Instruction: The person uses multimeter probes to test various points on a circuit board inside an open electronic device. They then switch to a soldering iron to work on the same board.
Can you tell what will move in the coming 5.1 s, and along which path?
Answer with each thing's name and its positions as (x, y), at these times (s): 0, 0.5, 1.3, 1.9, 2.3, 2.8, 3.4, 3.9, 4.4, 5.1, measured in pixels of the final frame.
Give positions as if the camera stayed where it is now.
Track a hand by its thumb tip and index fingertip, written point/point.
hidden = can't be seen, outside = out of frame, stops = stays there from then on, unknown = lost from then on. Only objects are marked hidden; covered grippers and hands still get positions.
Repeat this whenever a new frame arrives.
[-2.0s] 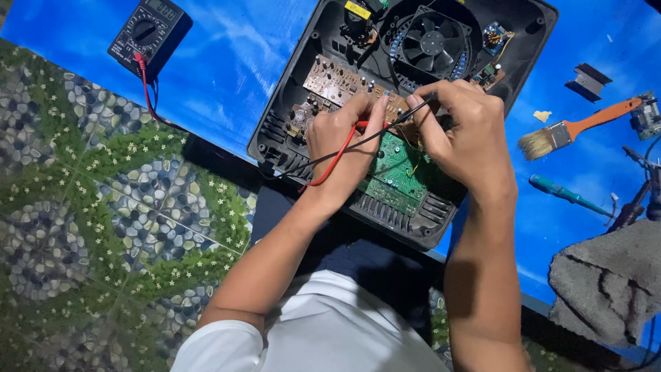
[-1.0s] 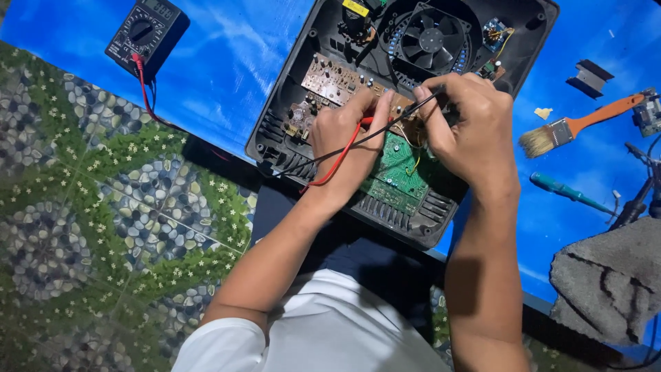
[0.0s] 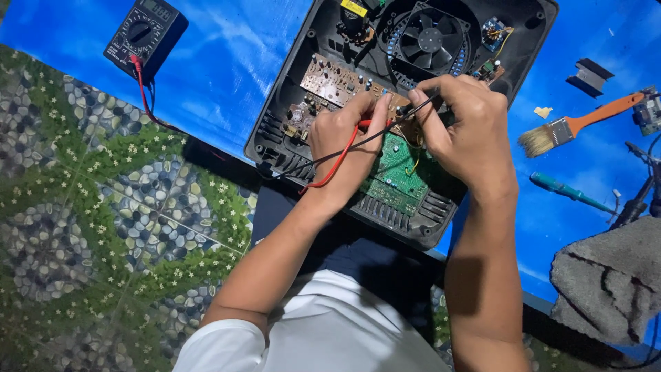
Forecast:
red multimeter probe: (366, 123) (356, 117) (345, 118) (345, 116) (346, 111) (343, 111) (345, 112) (343, 114) (340, 117) (335, 119)
black multimeter probe: (418, 105) (413, 102) (396, 103) (395, 102) (396, 102) (399, 102) (393, 110) (390, 110) stops
left hand: (389, 97)/(375, 124) (382, 90)/(367, 118) (364, 92)/(352, 118) (366, 88)/(354, 114) (364, 84)/(354, 110) (366, 85)/(353, 108) (367, 87)/(354, 108) (361, 87)/(355, 108) (361, 93)/(352, 112) (355, 94)/(347, 115)
right hand: (415, 88)/(413, 94) (413, 86)/(410, 92) (395, 92)/(394, 94) (395, 92)/(392, 93) (395, 92)/(395, 93) (390, 96)/(392, 93) (386, 103)/(383, 97) stops

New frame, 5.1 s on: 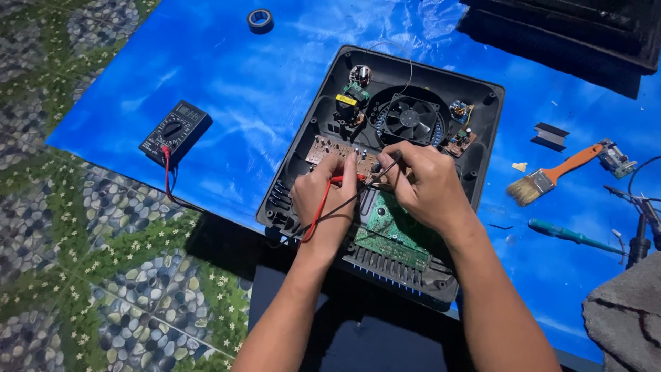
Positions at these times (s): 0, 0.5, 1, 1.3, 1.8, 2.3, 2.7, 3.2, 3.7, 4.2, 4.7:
left hand: (356, 155)/(350, 176) (356, 154)/(350, 176) (354, 153)/(350, 173) (356, 154)/(349, 174) (355, 153)/(349, 175) (355, 151)/(351, 172) (355, 151)/(351, 171) (345, 150)/(345, 172) stops

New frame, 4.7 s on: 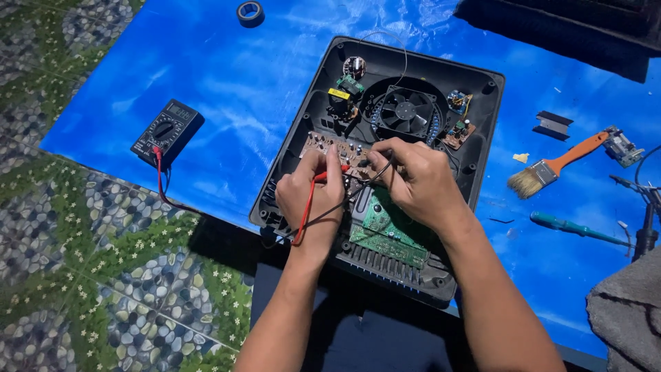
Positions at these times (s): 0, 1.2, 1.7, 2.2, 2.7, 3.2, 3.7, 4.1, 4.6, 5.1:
red multimeter probe: (323, 176) (321, 176) (271, 178) (249, 203) (237, 205) (254, 197) (271, 197) (266, 189) (268, 186) (272, 175)
black multimeter probe: (375, 160) (366, 161) (372, 160) (354, 174) (345, 178) (355, 161) (359, 167) (355, 161) (357, 156) (350, 158)
left hand: (332, 148)/(335, 173) (326, 148)/(326, 171) (285, 145)/(283, 167) (255, 171)/(266, 193) (241, 172)/(253, 193) (257, 165)/(267, 189) (278, 166)/(283, 191) (271, 160)/(277, 188) (275, 154)/(278, 184) (280, 148)/(283, 176)
right hand: (372, 156)/(368, 154) (361, 162)/(354, 151) (366, 166)/(360, 153) (354, 181)/(342, 171) (346, 189)/(338, 180) (355, 167)/(347, 160) (362, 165)/(356, 161) (357, 163)/(351, 158) (358, 161)/(352, 158) (350, 160)/(344, 156)

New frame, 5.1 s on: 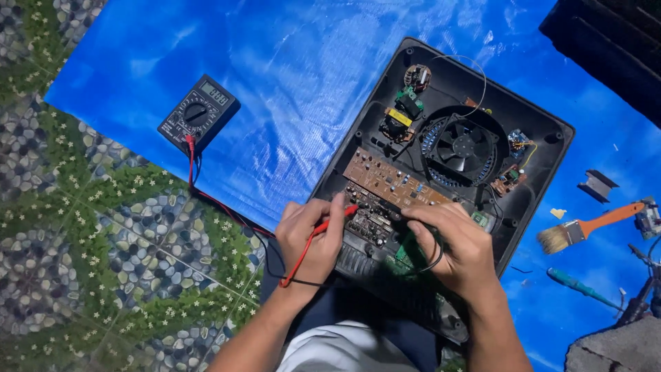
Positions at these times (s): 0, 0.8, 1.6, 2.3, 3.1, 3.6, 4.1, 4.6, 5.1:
red multimeter probe: (328, 222) (333, 215) (331, 215) (334, 214) (335, 214) (335, 214) (337, 214) (350, 210) (351, 210)
black multimeter probe: (411, 219) (405, 215) (399, 211) (400, 214) (401, 212) (403, 212) (410, 216) stops
left hand: (341, 195)/(339, 223) (349, 192)/(341, 216) (348, 190)/(339, 216) (351, 189)/(341, 217) (353, 188)/(344, 215) (351, 188)/(345, 215) (354, 189)/(347, 215) (368, 187)/(359, 213) (368, 187)/(359, 213)
right hand: (411, 221)/(405, 214) (405, 218)/(399, 208) (396, 215)/(392, 207) (399, 216)/(393, 207) (398, 216)/(392, 206) (399, 216)/(394, 207) (409, 221)/(404, 211) stops

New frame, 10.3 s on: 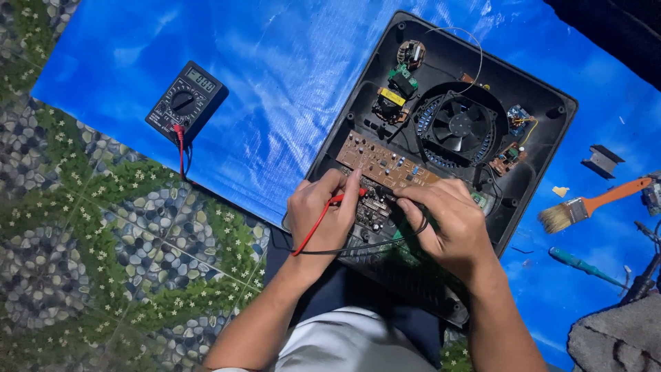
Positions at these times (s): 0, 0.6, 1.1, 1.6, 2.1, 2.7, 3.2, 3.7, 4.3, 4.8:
red multimeter probe: (341, 197) (340, 196) (336, 195) (337, 197) (338, 198) (342, 197) (343, 195) (346, 183) stops
left hand: (357, 173)/(349, 202) (358, 173)/(347, 200) (352, 171)/(342, 198) (355, 174)/(345, 200) (355, 173)/(347, 200) (359, 173)/(349, 199) (360, 170)/(350, 196) (362, 158)/(352, 187) (359, 154)/(354, 186) (359, 152)/(355, 188)

